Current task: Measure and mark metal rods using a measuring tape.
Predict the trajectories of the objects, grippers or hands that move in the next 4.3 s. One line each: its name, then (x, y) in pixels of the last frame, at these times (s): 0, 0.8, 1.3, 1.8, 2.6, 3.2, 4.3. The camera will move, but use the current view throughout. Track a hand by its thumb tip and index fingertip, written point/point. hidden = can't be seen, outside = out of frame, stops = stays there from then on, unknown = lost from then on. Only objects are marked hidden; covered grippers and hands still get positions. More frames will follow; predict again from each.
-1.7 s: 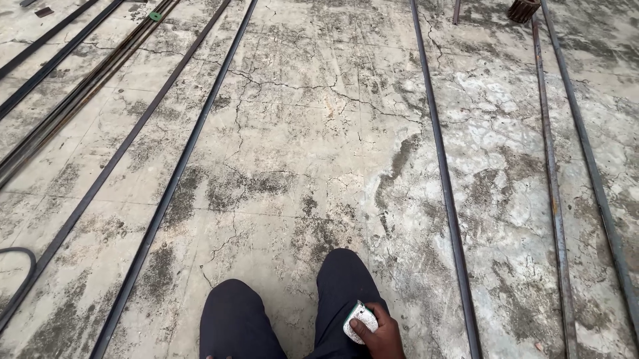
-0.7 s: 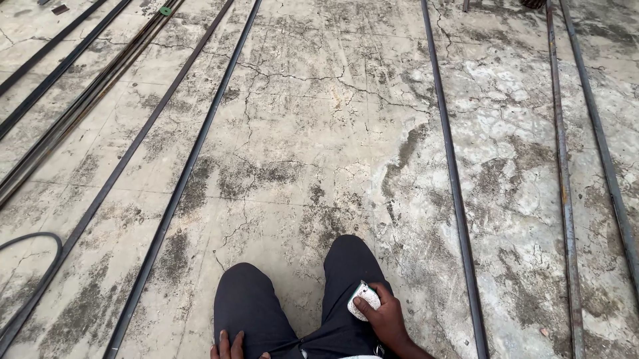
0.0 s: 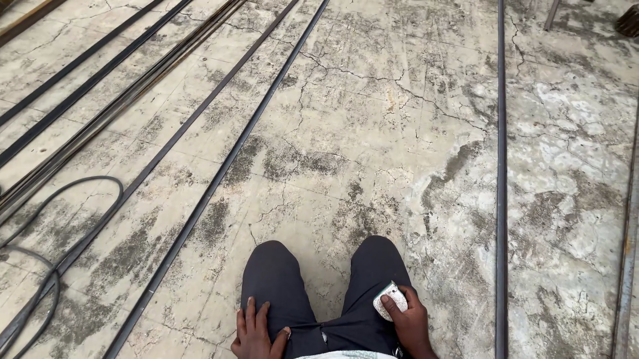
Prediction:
left hand: (287, 332)/(265, 304) (272, 315)/(262, 303) unknown

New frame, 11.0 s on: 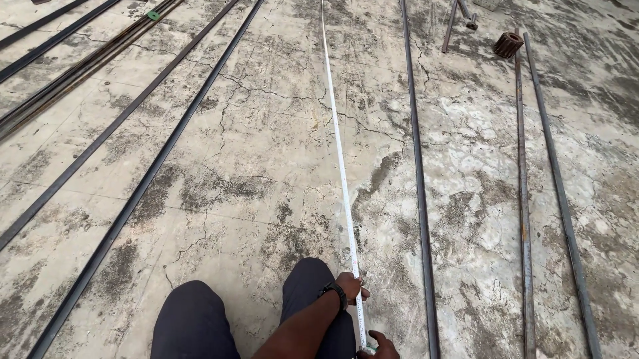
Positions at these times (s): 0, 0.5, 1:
white tape measure: (368, 349) outside (364, 327)
left hand: (361, 279)/(363, 285) (369, 289)/(371, 293) (350, 300)/(354, 297)

